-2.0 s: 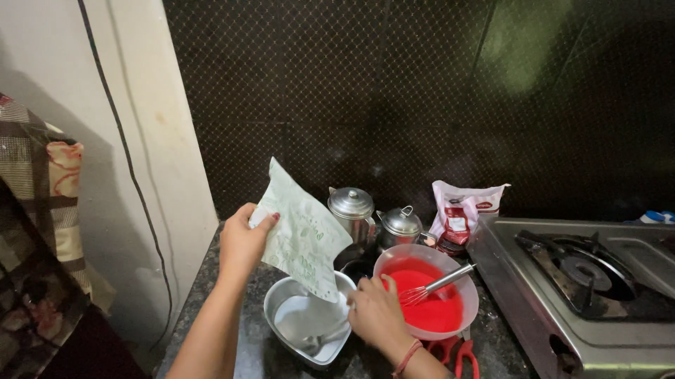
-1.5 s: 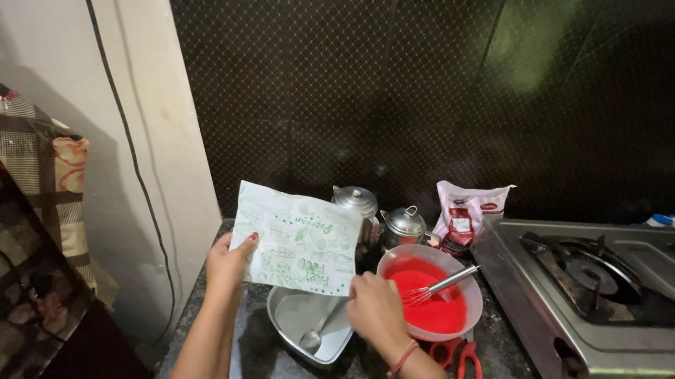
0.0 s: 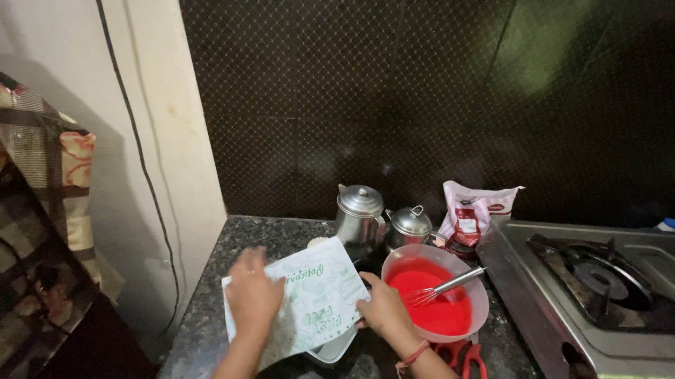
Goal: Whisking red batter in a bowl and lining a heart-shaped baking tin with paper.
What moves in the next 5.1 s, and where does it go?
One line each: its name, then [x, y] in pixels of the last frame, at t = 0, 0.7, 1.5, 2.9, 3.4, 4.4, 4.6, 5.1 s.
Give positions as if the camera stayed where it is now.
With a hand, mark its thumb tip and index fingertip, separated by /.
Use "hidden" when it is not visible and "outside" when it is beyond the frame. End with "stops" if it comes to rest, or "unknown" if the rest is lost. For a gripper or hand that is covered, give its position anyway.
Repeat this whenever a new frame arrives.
white baking paper with green print: [301, 300] [274, 308] [276, 305] [268, 303] [292, 302] [301, 301] stops
left hand: [281, 281]/[252, 249] [306, 299]/[295, 271] [303, 296]/[293, 269] [303, 289]/[290, 265] [307, 307]/[305, 272] [316, 312]/[314, 280] [316, 317]/[314, 283] [317, 319]/[312, 289]
right hand: [361, 302]/[361, 275] [345, 289]/[344, 284] [402, 215]/[399, 220] [323, 302]/[330, 263] [347, 304]/[346, 299] [331, 324]/[328, 297] [328, 326]/[329, 292] [331, 330]/[328, 291]

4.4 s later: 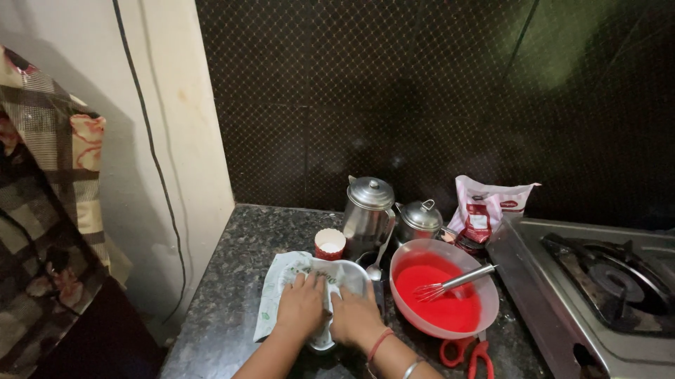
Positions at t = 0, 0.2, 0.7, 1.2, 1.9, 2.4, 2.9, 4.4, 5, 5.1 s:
white baking paper with green print: [308, 298] [308, 297] [311, 296] [317, 298] [318, 298] [316, 299] [311, 299] [292, 307] [313, 312] [313, 314]
left hand: [323, 309]/[321, 276] [323, 315]/[321, 279] [324, 316]/[319, 286] [309, 299]/[312, 291] [314, 318]/[316, 283] [314, 341]/[317, 303] [320, 336]/[318, 327] [325, 350]/[327, 342] [317, 309]/[319, 290] [314, 322]/[319, 290]
right hand: [337, 322]/[335, 294] [335, 324]/[337, 290] [337, 328]/[336, 288] [341, 331]/[339, 295] [335, 333]/[339, 293] [345, 306]/[349, 303] [350, 303]/[350, 305] [345, 323]/[341, 292] [346, 344]/[344, 295] [346, 345]/[342, 294]

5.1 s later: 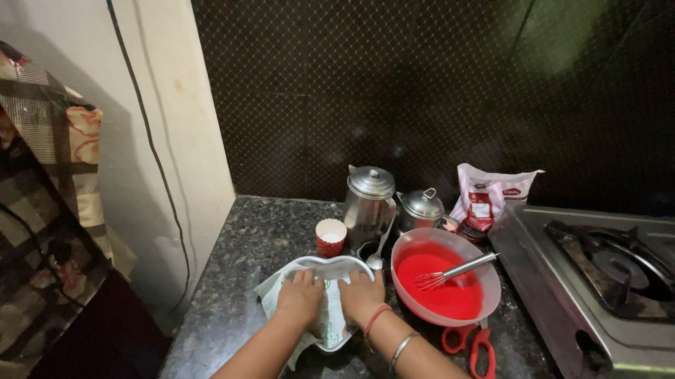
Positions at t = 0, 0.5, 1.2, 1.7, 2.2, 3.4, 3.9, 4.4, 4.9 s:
white baking paper with green print: [314, 303] [318, 301] [318, 302] [318, 300] [315, 298] [337, 269] [333, 294] [334, 279] [345, 293]
left hand: [315, 311]/[319, 280] [315, 320]/[317, 281] [311, 337]/[315, 286] [310, 341]/[317, 285] [324, 317]/[318, 278] [306, 233]/[329, 234] [291, 237]/[315, 240] [275, 233]/[313, 246] [285, 270]/[300, 271]
right hand: [347, 333]/[343, 283] [345, 315]/[347, 284] [344, 316]/[355, 306] [352, 290]/[348, 279] [347, 271]/[346, 261] [386, 253]/[360, 263] [366, 262]/[335, 278] [382, 258]/[383, 240] [389, 268]/[393, 252]

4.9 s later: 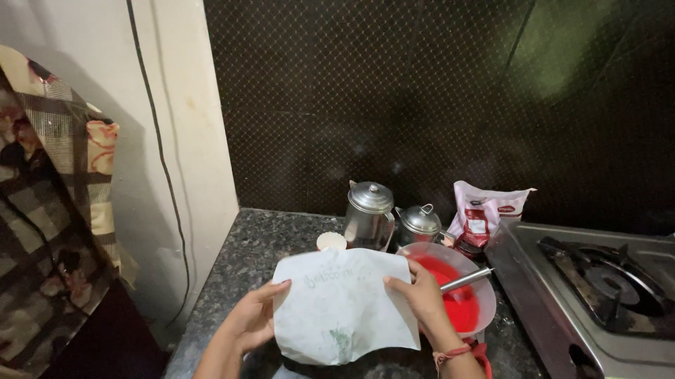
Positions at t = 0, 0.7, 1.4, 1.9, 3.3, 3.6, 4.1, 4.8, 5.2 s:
white baking paper with green print: [343, 305] [338, 308] [332, 286] [409, 249] [370, 243] [337, 267] [308, 296] [314, 270] [282, 248]
red-handled scissors: [478, 352] [478, 352] [478, 352] [478, 352] [481, 358] [490, 350] [526, 304] [370, 280] [355, 294]
left hand: [284, 281]/[299, 282] [286, 316]/[293, 289] [291, 257]/[309, 255] [388, 207]/[409, 199] [345, 211]/[364, 201] [300, 240]/[318, 234] [276, 277]/[287, 275] [305, 250]/[313, 244] [268, 226]/[266, 218]
right hand: [387, 281]/[390, 265] [392, 276]/[394, 257] [413, 269]/[418, 252] [499, 288]/[510, 277] [462, 361]/[488, 334] [480, 344]/[508, 325] [522, 305]/[533, 288] [371, 289]/[373, 263] [361, 315]/[360, 282]

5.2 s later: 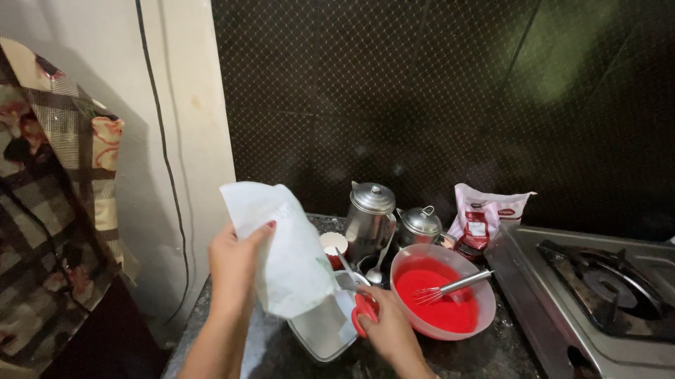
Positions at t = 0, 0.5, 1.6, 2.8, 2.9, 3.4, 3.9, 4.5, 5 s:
white baking paper with green print: [285, 249] [305, 257] [312, 304] [318, 295] [316, 296] [316, 282] [324, 289] [318, 289] [330, 301]
red-handled scissors: [360, 298] [370, 299] [389, 323] [380, 336] stops
left hand: [271, 227]/[269, 219] [304, 234]/[290, 220] [336, 297]/[327, 287] [284, 289]/[259, 265] [270, 292]/[254, 270] [260, 261]/[268, 244] [275, 273]/[280, 265] [312, 310]/[313, 310] [323, 316]/[315, 306]
right hand: [362, 317]/[361, 285] [368, 329]/[366, 296] [385, 349]/[383, 322] [358, 314]/[370, 262] [355, 317]/[373, 262] [363, 323]/[369, 279] [353, 333]/[349, 317] [357, 325]/[349, 314] [365, 344]/[345, 302]

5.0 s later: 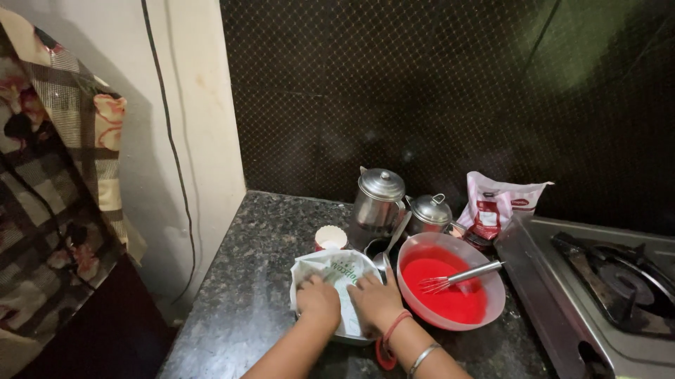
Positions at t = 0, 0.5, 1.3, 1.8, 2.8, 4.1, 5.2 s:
white baking paper with green print: [335, 287] [334, 290] [335, 289] [330, 280] [330, 275] [330, 277] [327, 261]
left hand: [328, 301]/[321, 291] [332, 302]/[328, 284] [329, 305]/[320, 294] [325, 290]/[323, 277] [327, 300]/[316, 290] [325, 308]/[316, 285] [295, 239]/[288, 238]
right hand: [370, 331]/[351, 289] [369, 343]/[340, 278] [365, 329]/[344, 279] [358, 335]/[345, 279] [346, 307]/[342, 288] [357, 340]/[342, 285] [363, 277]/[371, 249]

